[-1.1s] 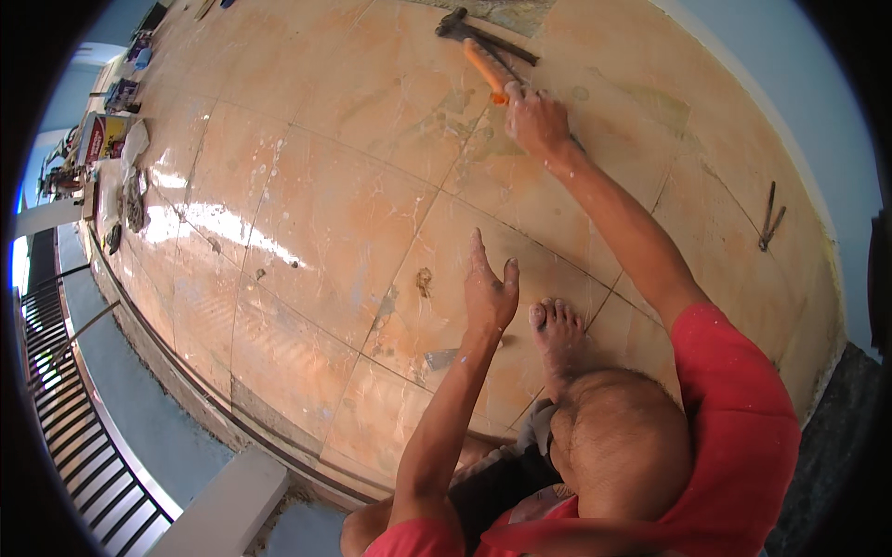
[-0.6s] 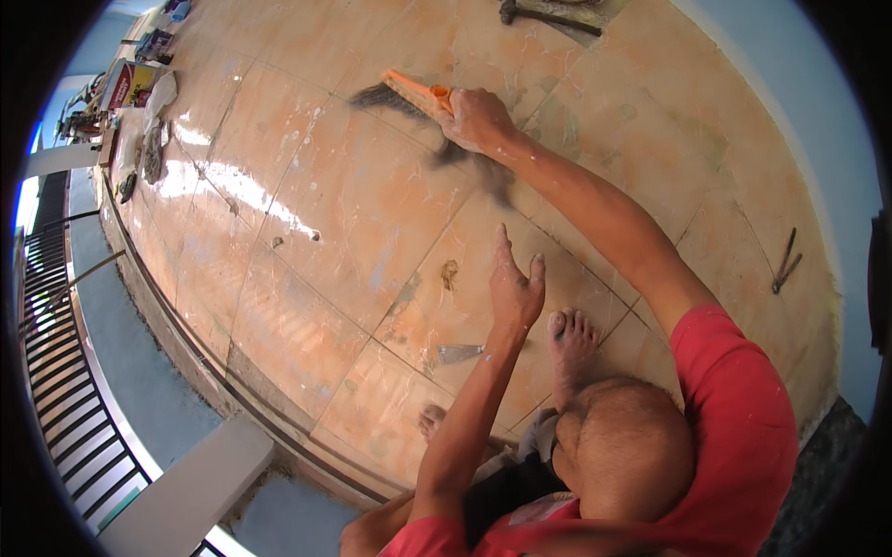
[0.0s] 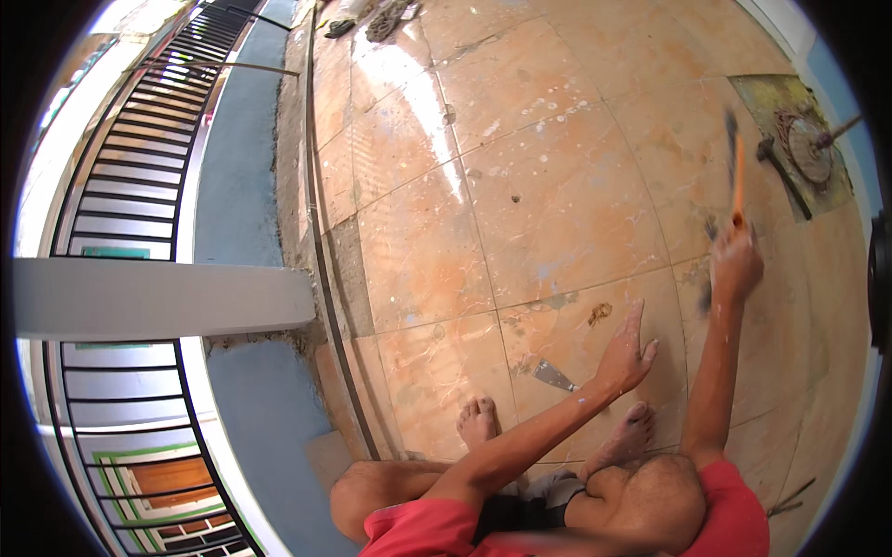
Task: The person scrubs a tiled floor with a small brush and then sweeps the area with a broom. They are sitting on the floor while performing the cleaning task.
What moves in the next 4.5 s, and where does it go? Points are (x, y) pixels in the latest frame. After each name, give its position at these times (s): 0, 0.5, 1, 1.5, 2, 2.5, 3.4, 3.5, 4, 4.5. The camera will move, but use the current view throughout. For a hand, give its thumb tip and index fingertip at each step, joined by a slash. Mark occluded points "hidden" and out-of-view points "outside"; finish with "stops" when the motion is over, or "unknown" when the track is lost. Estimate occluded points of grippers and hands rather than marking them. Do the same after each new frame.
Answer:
orange broom head with black bristles: (736, 209) (713, 269) (664, 234) (587, 185) (523, 239) (510, 204) (449, 310) (425, 284) (421, 241) (418, 247)
putty knife with wooden handle: (566, 383) (566, 383) (566, 383) (549, 381) (535, 436) (544, 441) (544, 441) (544, 441) (544, 441) hidden
left hand: (653, 344)/(635, 298) (651, 343)/(640, 291) (620, 371)/(609, 328) (595, 408)/(597, 381) (586, 405)/(569, 383) (590, 372)/(564, 351) (517, 429)/(519, 402) (498, 425)/(497, 398) (472, 344)/(447, 322) (467, 380)/(456, 361)
right hand: (723, 225)/(732, 226) (689, 285)/(703, 285) (646, 252)/(664, 249) (581, 205)/(598, 199) (530, 268)/(543, 252) (513, 225)/(523, 207) (448, 312)/(460, 303) (420, 289)/(435, 278) (416, 243)/(431, 234) (415, 252)/(437, 242)

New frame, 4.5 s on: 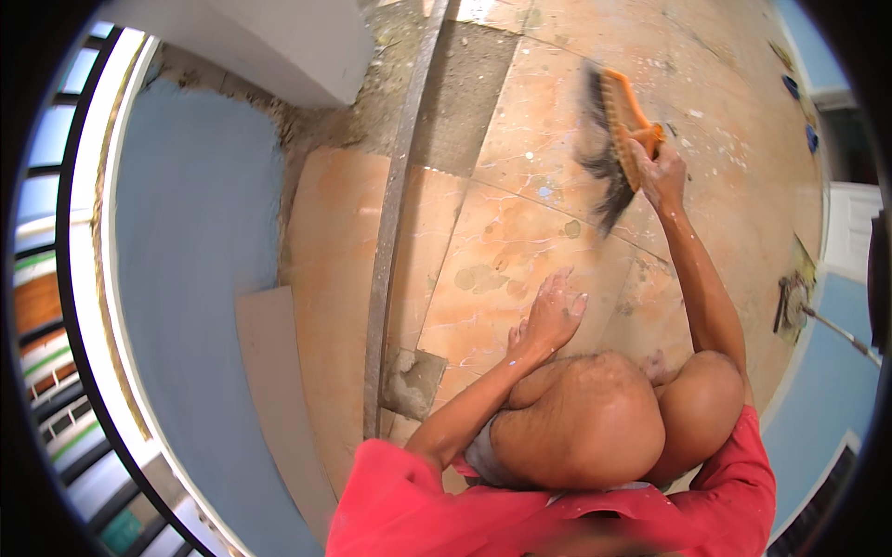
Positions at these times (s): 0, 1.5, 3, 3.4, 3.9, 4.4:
orange broom head with black bristles: (624, 136) (522, 97) (546, 84) (529, 127) (515, 94) (506, 53)
left hand: (581, 295)/(567, 266) (523, 180)/(484, 163) (541, 189)/(503, 167) (537, 201)/(485, 183) (542, 167)/(492, 148) (517, 106)/(473, 81)
right hand: (631, 141)/(642, 150) (510, 76)/(519, 88) (542, 80)/(547, 76) (539, 132)/(537, 126) (524, 101)/(528, 98) (508, 53)/(508, 47)

